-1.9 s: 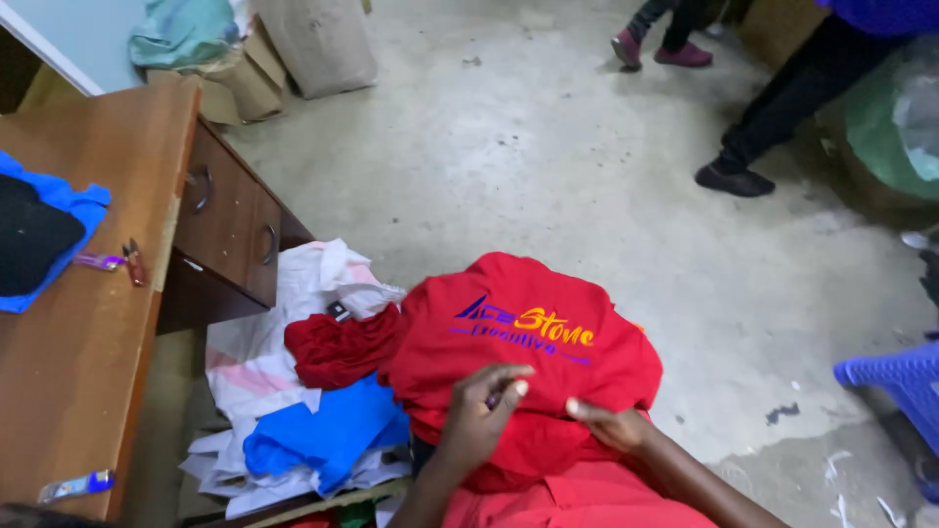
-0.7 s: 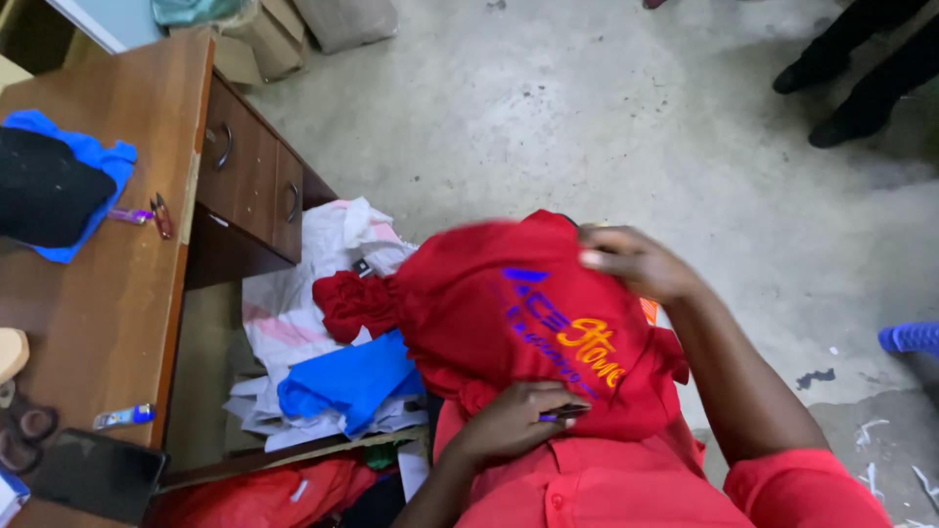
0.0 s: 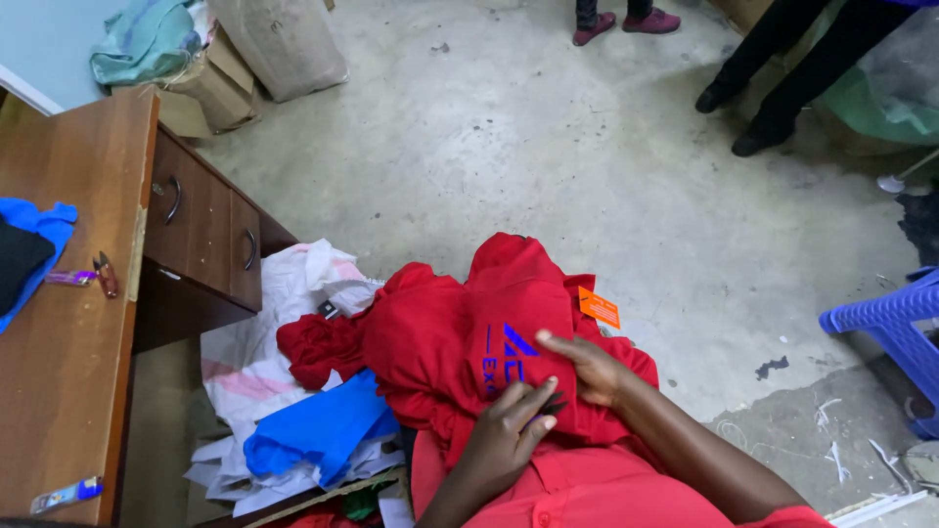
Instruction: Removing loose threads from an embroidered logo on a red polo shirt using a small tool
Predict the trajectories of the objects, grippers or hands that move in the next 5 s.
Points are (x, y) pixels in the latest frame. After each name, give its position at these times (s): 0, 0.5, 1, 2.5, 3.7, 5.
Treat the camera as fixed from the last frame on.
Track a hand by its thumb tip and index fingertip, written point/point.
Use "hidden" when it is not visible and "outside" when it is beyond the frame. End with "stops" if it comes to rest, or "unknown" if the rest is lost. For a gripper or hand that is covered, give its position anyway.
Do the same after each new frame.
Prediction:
purple-handled thread snips: (544, 405) (514, 403) (528, 402) (511, 403) (517, 402) (492, 387)
left hand: (551, 419)/(555, 380) (528, 407)/(519, 382) (537, 407)/(527, 382) (521, 404)/(506, 383) (523, 407)/(511, 384) (505, 385)/(490, 364)
right hand: (539, 337)/(514, 345) (552, 361)/(544, 349) (560, 353)/(559, 364) (577, 372)/(570, 359) (572, 364)/(557, 354) (535, 441)/(514, 382)

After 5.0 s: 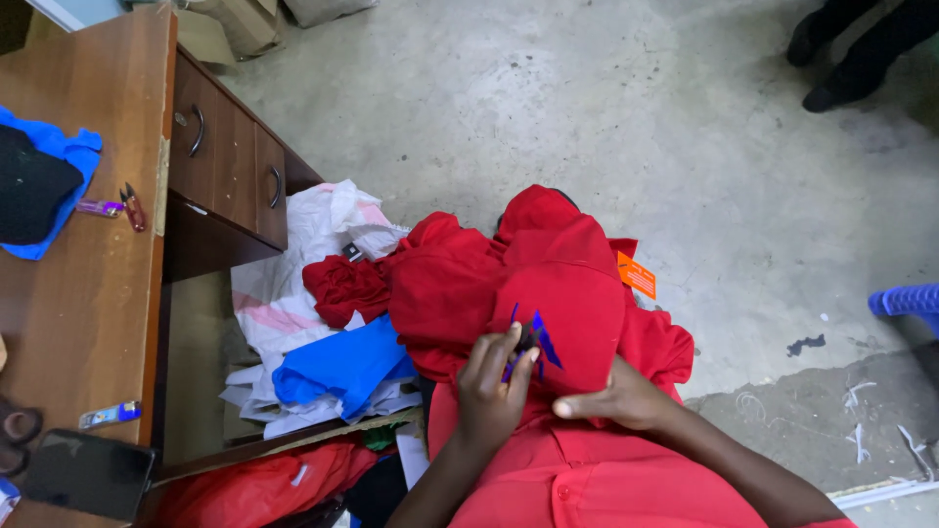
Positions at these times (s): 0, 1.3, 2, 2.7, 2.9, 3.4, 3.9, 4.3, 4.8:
purple-handled thread snips: (518, 352) (510, 352) (513, 348) (515, 347) (507, 346) (485, 339) (509, 355) (523, 367) (522, 367)
left hand: (532, 350)/(518, 328) (509, 358)/(510, 333) (513, 354)/(513, 331) (512, 354)/(515, 339) (508, 352)/(507, 334) (498, 339)/(492, 312) (516, 360)/(510, 334) (522, 374)/(520, 349) (520, 375)/(520, 348)
right hand: (559, 411)/(540, 347) (636, 339)/(604, 321) (636, 345)/(606, 324) (597, 337)/(568, 310) (599, 339)/(569, 310) (614, 289)/(586, 283) (626, 337)/(607, 334) (625, 364)/(590, 346) (620, 381)/(586, 353)

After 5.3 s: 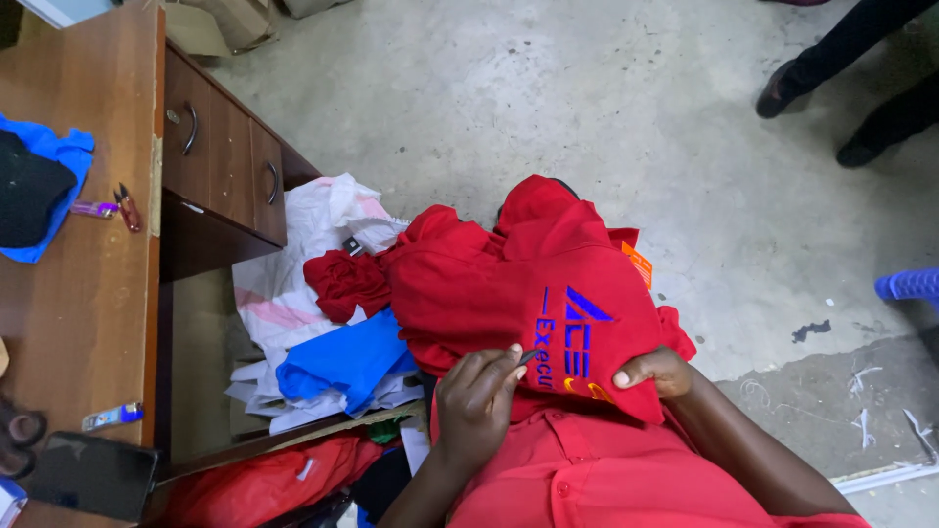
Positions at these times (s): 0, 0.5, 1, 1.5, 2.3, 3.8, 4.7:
purple-handled thread snips: (524, 359) (524, 359) (513, 358) (510, 361) (515, 357) (550, 366) (554, 363)
left hand: (520, 365)/(519, 348) (519, 367)/(519, 346) (511, 367)/(514, 336) (504, 371)/(515, 339) (508, 365)/(514, 349) (547, 375)/(547, 343) (550, 372)/(549, 343)
right hand: (619, 380)/(582, 348) (622, 384)/(594, 359) (611, 405)/(585, 380) (612, 409)/(586, 383) (609, 416)/(584, 389) (599, 381)/(583, 345) (595, 375)/(581, 349)

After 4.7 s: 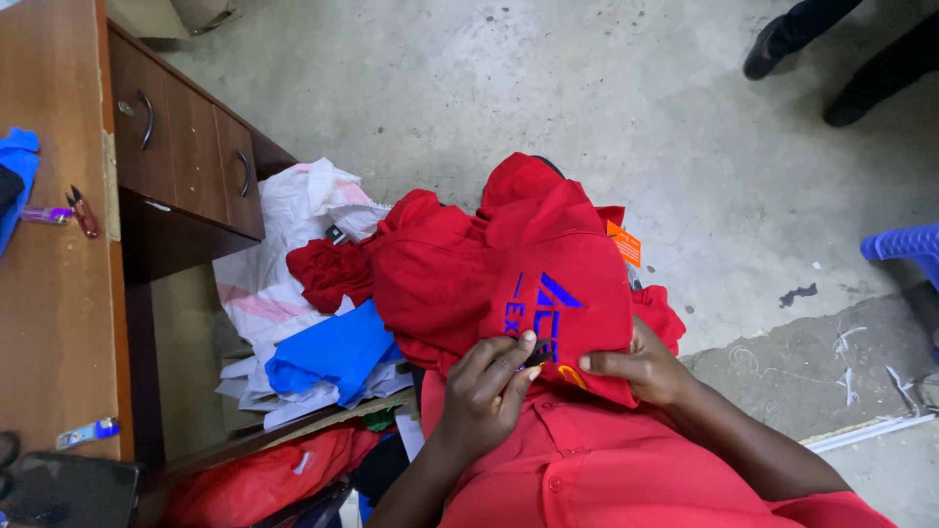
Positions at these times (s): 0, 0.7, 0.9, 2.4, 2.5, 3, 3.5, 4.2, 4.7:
left hand: (532, 365)/(530, 335) (537, 366)/(536, 337) (534, 367)/(535, 338) (532, 360)/(535, 337) (534, 360)/(537, 336) (537, 358)/(534, 333) (557, 367)/(542, 331) (558, 363)/(540, 331) (553, 359)/(538, 334)
right hand: (579, 363)/(565, 337) (573, 346)/(564, 316) (571, 346)/(564, 319) (568, 347)/(561, 322) (570, 347)/(562, 322) (568, 347)/(560, 332) (576, 330)/(574, 306) stops

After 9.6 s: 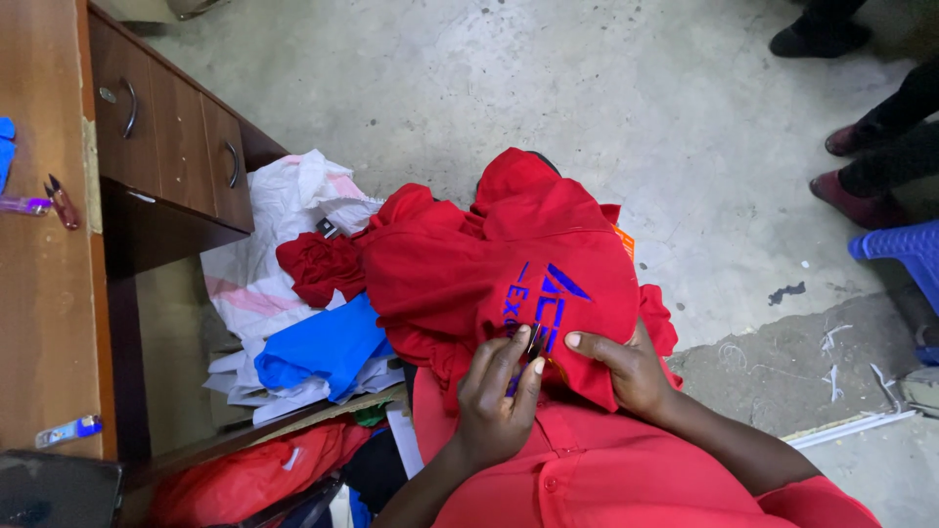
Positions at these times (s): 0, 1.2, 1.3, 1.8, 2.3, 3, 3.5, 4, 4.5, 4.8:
purple-handled thread snips: (528, 353) (518, 341) (506, 335) (509, 331) (530, 323) (535, 354) (533, 355) (534, 352) stops
left hand: (535, 361)/(523, 332) (528, 348)/(511, 320) (517, 338)/(501, 310) (523, 331)/(513, 299) (534, 331)/(532, 303) (543, 358)/(525, 330) stops
right hand: (567, 338)/(563, 307) (578, 315)/(563, 289) (604, 311)/(578, 256) (588, 277)/(586, 262) (573, 335)/(551, 300) (576, 315)/(566, 296) (574, 322)/(562, 302) stops

